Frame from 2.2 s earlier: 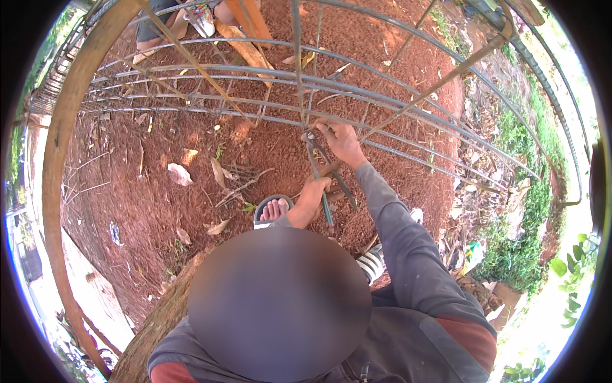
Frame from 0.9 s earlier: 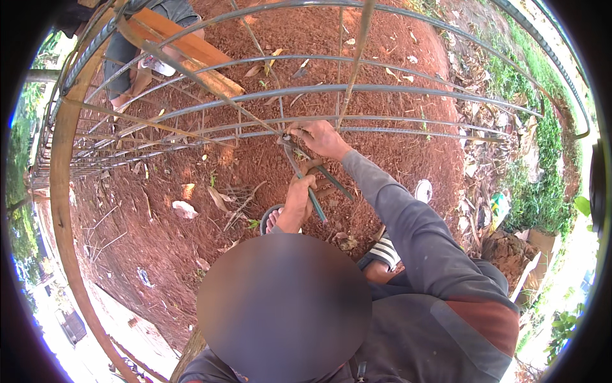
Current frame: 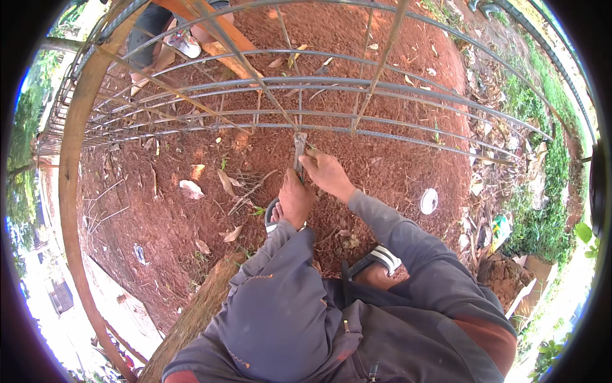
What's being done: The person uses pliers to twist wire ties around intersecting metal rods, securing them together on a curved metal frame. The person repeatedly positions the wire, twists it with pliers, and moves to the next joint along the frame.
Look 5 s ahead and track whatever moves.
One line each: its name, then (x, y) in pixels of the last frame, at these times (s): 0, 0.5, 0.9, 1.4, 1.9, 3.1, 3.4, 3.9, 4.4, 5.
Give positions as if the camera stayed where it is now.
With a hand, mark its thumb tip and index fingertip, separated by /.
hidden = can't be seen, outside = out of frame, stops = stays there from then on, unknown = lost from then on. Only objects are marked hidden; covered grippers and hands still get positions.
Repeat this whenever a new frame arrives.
green-handled steel pliers: (299, 168) (298, 168) (291, 165) (291, 169) (298, 174) (292, 168) (291, 160) (283, 163) (286, 159) (288, 164)
left hand: (305, 181)/(295, 174) (311, 192)/(286, 176) (294, 185)/(296, 183) (296, 203)/(302, 200) (308, 208)/(312, 189) (298, 194)/(297, 200) (298, 178)/(296, 188) (284, 196)/(267, 190) (285, 193)/(279, 195) (285, 194)/(284, 198)
right hand: (303, 158)/(307, 158) (303, 134)/(291, 151) (303, 132)/(287, 138) (297, 141)/(289, 149) (287, 155)/(295, 147) (293, 147)/(285, 153) (288, 132)/(280, 144) (275, 145)/(272, 158) (280, 140)/(277, 157) (294, 139)/(286, 156)

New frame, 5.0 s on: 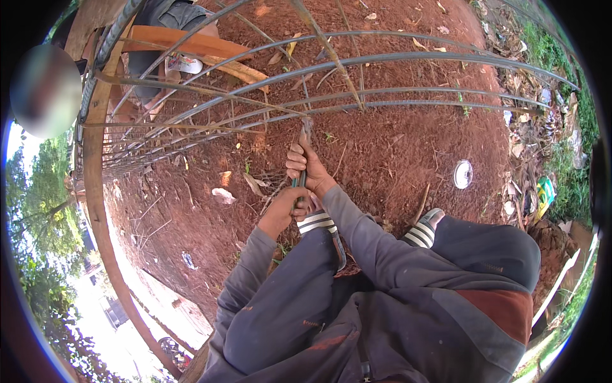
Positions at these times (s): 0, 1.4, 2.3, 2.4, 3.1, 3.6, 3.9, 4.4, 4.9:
green-handled steel pliers: (302, 161) (301, 164) (250, 194) (244, 197) (239, 201) stops
short piece of tie wire: hidden hidden hidden hidden (274, 160) (263, 145) (270, 130) (271, 125) (274, 130)
left hand: (305, 191)/(305, 195) (301, 198)/(298, 197) (241, 220)/(247, 209) (238, 222)/(243, 211) (272, 174)/(266, 163) (244, 151)/(250, 146) (260, 125)/(258, 118) (265, 127)/(263, 119) (267, 134)/(269, 131)
right hand: (304, 134)/(300, 153) (291, 157)/(290, 164) (283, 171)/(289, 162) (282, 165)/(287, 156) (282, 145)/(281, 145) (280, 142)/(289, 129) (272, 135)/(297, 107) (273, 129)/(294, 108) (277, 131)/(287, 130)

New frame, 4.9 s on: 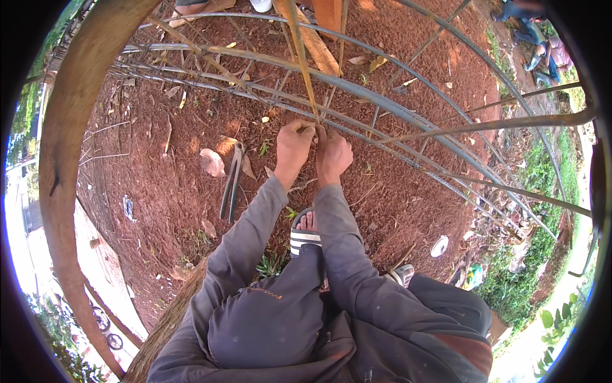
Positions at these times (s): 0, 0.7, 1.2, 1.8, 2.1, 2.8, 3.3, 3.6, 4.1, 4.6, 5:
left hand: (311, 128)/(313, 125) (325, 135)/(320, 134) (311, 131)/(312, 132) (317, 136)/(312, 135) (317, 134)/(311, 132) (321, 137)/(313, 131) (309, 129)/(306, 127) (312, 127)/(311, 123) (314, 120)/(313, 116) (307, 126)/(310, 120) (315, 131)/(315, 128)
right hand: (319, 129)/(326, 133) (327, 128)/(317, 128) (325, 132)/(316, 132) (323, 130)/(315, 128) (322, 125)/(314, 127) (321, 132)/(312, 128) (317, 134)/(308, 131) (314, 133)/(312, 128) (320, 125)/(319, 122) (322, 131)/(321, 128) (323, 128)/(319, 132)

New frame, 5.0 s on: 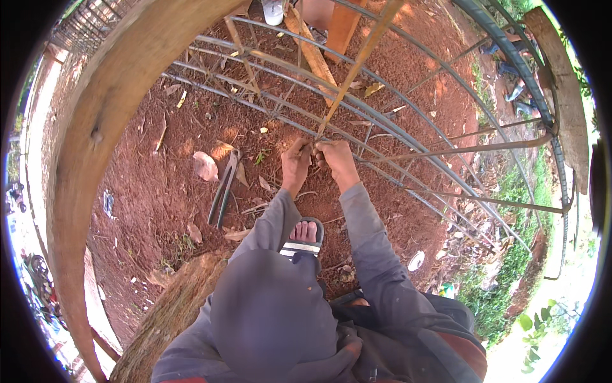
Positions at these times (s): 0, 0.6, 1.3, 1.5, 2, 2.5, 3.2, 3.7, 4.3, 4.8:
green-handled steel pliers: (224, 188) (224, 188) (224, 188) (228, 182) (219, 184) (273, 194) (285, 176) (288, 170) (292, 177) (289, 171)
left hand: (311, 147)/(310, 145) (316, 153)/(314, 139) (279, 160)/(273, 159) (230, 196)/(213, 182) (219, 205)/(215, 194) (262, 226)/(277, 207) (268, 208)/(280, 190) (273, 197)/(278, 190) (275, 202)/(278, 190) (267, 194)/(258, 196)
right hand: (318, 145)/(314, 149) (332, 155)/(325, 149) (329, 189)/(318, 164) (311, 200)/(298, 174) (288, 205)/(280, 187) (282, 183)/(279, 175) (296, 175)/(294, 166) (299, 171)/(297, 160) (288, 150)/(279, 165) (285, 152)/(276, 157)

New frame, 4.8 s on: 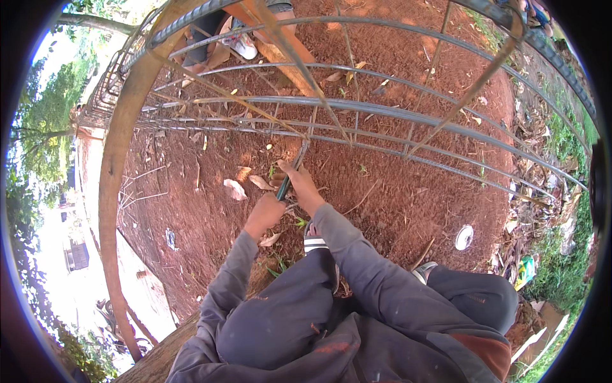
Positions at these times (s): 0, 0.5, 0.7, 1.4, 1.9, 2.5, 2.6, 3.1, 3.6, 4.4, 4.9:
green-handled steel pliers: (292, 174) (292, 185) (299, 177) (286, 186) (286, 188) (286, 194) (284, 192) (272, 208) (253, 186) (266, 193) (266, 193)
bundle of thin tie wires: (279, 198) (279, 198) (279, 198) (279, 198) (279, 198) (279, 198) (279, 198) (279, 198) (279, 198) (276, 198) (260, 197)
left hand: (283, 200)/(278, 204) (295, 207)/(297, 208) (298, 208)/(291, 202) (291, 214)/(286, 218) (296, 211)/(303, 217) (295, 210)/(300, 214) (286, 208)/(291, 210) (258, 210)/(263, 209) (276, 221)/(265, 211) (285, 205)/(284, 200) (257, 179)/(260, 175)
right hand: (282, 159)/(281, 166) (287, 157)/(293, 169) (288, 160)/(291, 169) (283, 166)/(280, 172) (286, 164)/(282, 176) (282, 180)/(284, 182) (287, 178)/(286, 178) (283, 188)/(289, 193) (296, 172)/(283, 154) (321, 162)/(315, 149) (290, 184)/(292, 170)

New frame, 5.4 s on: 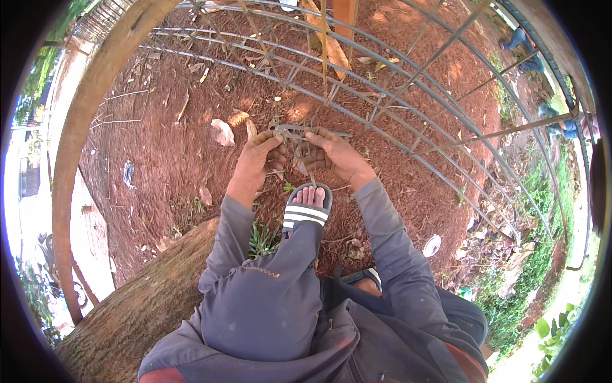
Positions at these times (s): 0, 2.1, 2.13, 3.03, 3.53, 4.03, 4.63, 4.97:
bundle of thin tie wires: (290, 144) (307, 120) (307, 120) (291, 126) (283, 129) (282, 147) (292, 147) (297, 116)
left hand: (276, 136)/(281, 136) (291, 124)/(260, 99) (291, 126)/(257, 95) (270, 105)/(275, 104) (233, 90)/(241, 117) (275, 96)/(282, 125) (306, 102)/(306, 130) (315, 116)/(302, 101)
right hand: (308, 134)/(303, 135) (335, 106)/(325, 108) (335, 107)/(325, 108) (303, 129)/(302, 125) (291, 138)/(287, 130) (290, 154)/(288, 160) (295, 155)/(291, 160) (298, 138)/(301, 135)

